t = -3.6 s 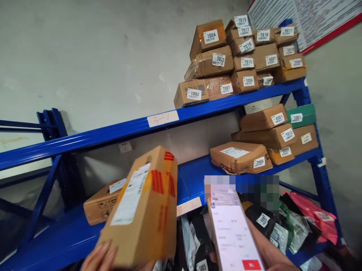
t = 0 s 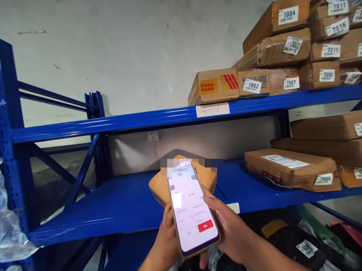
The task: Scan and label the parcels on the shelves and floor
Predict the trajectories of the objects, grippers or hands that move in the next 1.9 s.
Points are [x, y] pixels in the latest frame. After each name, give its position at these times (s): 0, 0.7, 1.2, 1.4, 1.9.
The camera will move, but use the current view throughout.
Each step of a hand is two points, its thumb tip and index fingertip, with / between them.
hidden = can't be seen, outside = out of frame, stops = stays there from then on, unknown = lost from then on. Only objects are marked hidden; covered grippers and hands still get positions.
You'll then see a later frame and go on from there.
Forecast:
small brown cardboard box with white label: hidden hidden [183, 184] [185, 194] [192, 196]
right hand: [199, 195]/[190, 179] [204, 205]/[190, 181] [216, 261]/[196, 187] [231, 260]/[210, 186] [252, 236]/[232, 185]

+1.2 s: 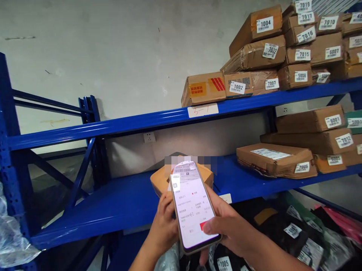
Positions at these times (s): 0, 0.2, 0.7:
small brown cardboard box with white label: [178, 179] [180, 188] [186, 189]
left hand: [184, 219]/[187, 211] [181, 218]/[183, 211] [190, 212]/[186, 207]
right hand: [203, 233]/[189, 180] [215, 232]/[201, 178] [233, 214]/[221, 177]

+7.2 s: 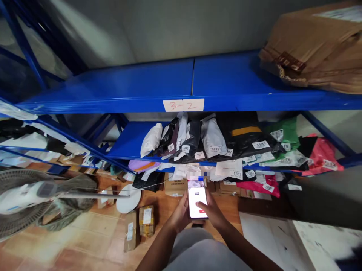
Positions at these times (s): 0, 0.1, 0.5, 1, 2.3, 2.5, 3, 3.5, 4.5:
left hand: [186, 191]/[202, 194] [182, 200]/[197, 201] [128, 257]/[144, 234] outside outside outside outside [181, 174]/[183, 169] [181, 160]/[183, 159]
right hand: [197, 202]/[198, 189] [191, 206]/[192, 195] [142, 254]/[145, 238] outside outside outside outside [198, 208]/[188, 201] [187, 184]/[187, 178]

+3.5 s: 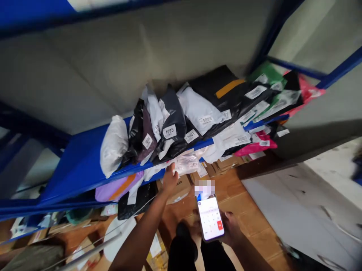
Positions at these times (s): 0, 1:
shiny translucent white plastic parcel: [186, 162] [179, 165]
left hand: [176, 173]/[176, 165] [169, 158]/[170, 156]
right hand: [222, 211]/[204, 208] [188, 182]/[185, 175]

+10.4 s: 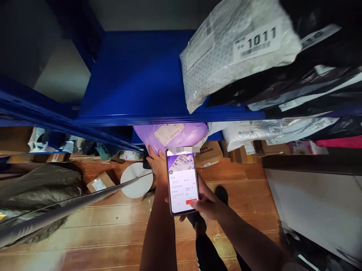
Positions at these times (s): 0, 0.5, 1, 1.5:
right hand: [190, 205]/[185, 169] outside/[277, 188] unknown

